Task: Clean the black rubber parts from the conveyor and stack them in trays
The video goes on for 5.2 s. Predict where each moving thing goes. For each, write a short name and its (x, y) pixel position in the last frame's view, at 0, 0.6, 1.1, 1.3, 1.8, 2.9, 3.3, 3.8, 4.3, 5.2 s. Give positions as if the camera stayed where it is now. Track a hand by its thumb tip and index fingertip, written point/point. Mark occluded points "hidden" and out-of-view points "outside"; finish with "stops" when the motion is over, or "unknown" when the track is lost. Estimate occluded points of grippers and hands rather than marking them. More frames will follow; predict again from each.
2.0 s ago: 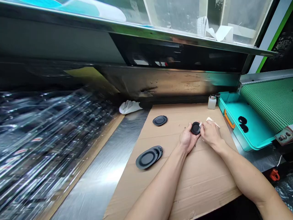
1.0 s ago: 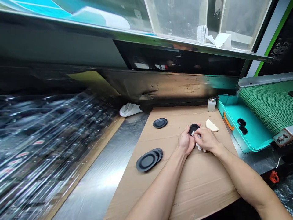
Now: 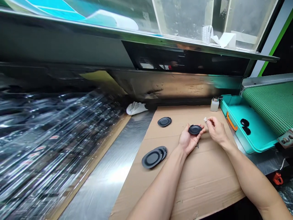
black oval rubber part: (195, 130) (199, 136) (200, 137) (201, 137) (201, 138) (200, 136) (192, 132) (195, 131) (195, 132) (189, 129)
small white cloth: (206, 120) (204, 131) (204, 131) (204, 132) hidden hidden (207, 128) (201, 129) (194, 130) (204, 130)
left hand: (189, 124)/(200, 124) (194, 123)/(206, 134) (196, 124)/(205, 137) (197, 124)/(206, 138) (199, 124)/(205, 140) (197, 125)/(205, 135) (188, 126)/(199, 128) (190, 121)/(199, 129) (190, 122)/(196, 130) (183, 124)/(195, 124)
right hand: (207, 122)/(206, 122) (203, 130)/(202, 131) (201, 130)/(201, 133) (202, 130)/(202, 133) (202, 131)/(202, 134) (204, 130)/(202, 132) (205, 127)/(205, 129) (200, 128)/(199, 127) (198, 133)/(194, 132) (204, 132)/(203, 135)

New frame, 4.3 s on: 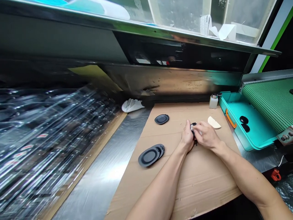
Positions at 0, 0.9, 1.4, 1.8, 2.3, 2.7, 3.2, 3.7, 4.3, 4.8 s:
black oval rubber part: (194, 130) (188, 126) (185, 125) (186, 125) (189, 126) (191, 127) (194, 124) (197, 126) (191, 130) (193, 128)
small white cloth: (193, 128) (203, 127) (202, 135) (207, 146) stops
cream half-round sponge: (214, 123) (214, 123) (214, 123) (212, 122) (194, 122) (207, 119) (210, 120) stops
left hand: (189, 119)/(195, 127) (182, 121)/(194, 121) (179, 121)/(191, 119) (182, 120)/(190, 117) (186, 120)/(195, 118) (185, 122)/(194, 119) (199, 124)/(192, 116) (206, 131)/(190, 113) (198, 130)/(194, 125) (200, 132)/(195, 122)
right hand: (197, 130)/(193, 130) (203, 129)/(202, 132) (202, 133)/(201, 136) (210, 124)/(212, 120) (193, 131)/(190, 125) (204, 126)/(204, 122) (209, 124)/(209, 121) stops

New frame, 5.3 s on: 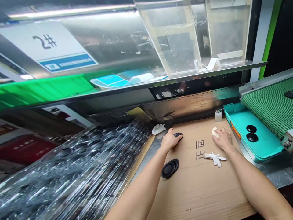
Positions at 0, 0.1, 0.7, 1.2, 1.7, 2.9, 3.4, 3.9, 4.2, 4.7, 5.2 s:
black oval rubber part: hidden hidden outside (275, 100) (252, 105) (198, 140) (200, 140) (198, 140) (197, 140) (199, 140) (201, 142)
cream half-round sponge: (215, 132) (216, 132) (217, 132) (217, 131) hidden (201, 137) (210, 133) (212, 135) (200, 141) stops
left hand: (182, 134)/(175, 129) (182, 134)/(177, 132) (185, 139)/(182, 132) (259, 100)/(252, 96) (261, 104)/(253, 103) (195, 137)/(198, 133) (194, 136)/(199, 132) (192, 137)/(198, 132) (193, 137)/(197, 133) (195, 137)/(199, 134) (198, 137)/(202, 135)

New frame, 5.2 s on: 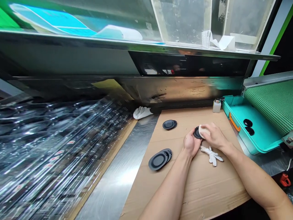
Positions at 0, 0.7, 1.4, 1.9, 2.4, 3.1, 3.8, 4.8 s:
black oval rubber part: (198, 133) (198, 131) (194, 132) (189, 128) (188, 129) (198, 130) (197, 133) (192, 130)
small white cloth: (212, 155) (212, 155) (212, 155) (212, 155) (211, 154) (196, 134) (199, 134) (209, 127)
cream half-round sponge: (201, 131) (203, 126) (209, 127) (210, 128) (214, 129) stops
left hand: (195, 128)/(201, 125) (194, 127)/(200, 124) (188, 127)/(196, 124) (182, 125)/(190, 123) (179, 125)/(190, 122) (194, 127)/(204, 126) (193, 128)/(202, 126) (185, 128)/(190, 125)
right hand: (203, 134)/(200, 127) (201, 130)/(202, 127) (208, 126)/(208, 124) (212, 127)/(212, 128) (204, 151)/(208, 150) (198, 136)/(198, 137) (201, 135)/(200, 135) (208, 128)/(207, 129)

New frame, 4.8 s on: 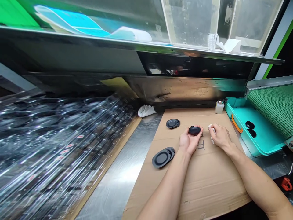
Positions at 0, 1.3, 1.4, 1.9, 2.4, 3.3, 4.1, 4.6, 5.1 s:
black oval rubber part: (194, 130) (199, 130) (200, 130) (200, 130) (201, 131) (205, 137) (206, 137) (206, 138) (196, 131)
small white cloth: (211, 128) (223, 98) (223, 98) (222, 100) (209, 127) (210, 128) (210, 127) (210, 128) (211, 124)
left hand: (188, 127)/(193, 124) (193, 121)/(201, 125) (193, 120)/(201, 125) (193, 120)/(202, 125) (196, 121)/(206, 131) (203, 125)/(209, 138) (204, 125)/(210, 137) (204, 127)/(211, 139) (193, 128)/(201, 127)
right hand: (210, 128)/(210, 129) (223, 97)/(223, 98) (223, 99)/(222, 100) (220, 96)/(220, 98) (205, 127)/(203, 126) (208, 131)/(209, 136) (209, 131)/(211, 137) (209, 132)/(211, 137) (209, 125)/(207, 128)

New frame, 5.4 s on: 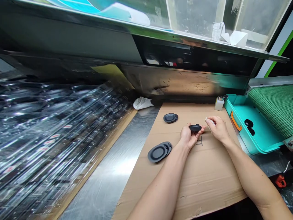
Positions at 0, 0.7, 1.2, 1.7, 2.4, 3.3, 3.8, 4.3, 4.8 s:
small white cloth: (208, 120) (196, 125) (196, 131) (200, 124) (204, 126) (201, 124) (201, 123) (197, 133) (208, 123)
left hand: (191, 124)/(200, 124) (193, 120)/(202, 124) (193, 121)/(203, 124) (193, 121)/(201, 124) (191, 119)/(200, 124) (195, 120)/(203, 127) (192, 121)/(200, 124) (191, 120)/(200, 123) (186, 121)/(195, 120)
right hand: (207, 120)/(206, 121) (198, 128)/(194, 128) (199, 132)/(196, 133) (203, 127)/(201, 128) (204, 127)/(202, 128) (202, 128)/(200, 130) (205, 125)/(203, 125) (201, 134)/(199, 136) (208, 124)/(206, 124)

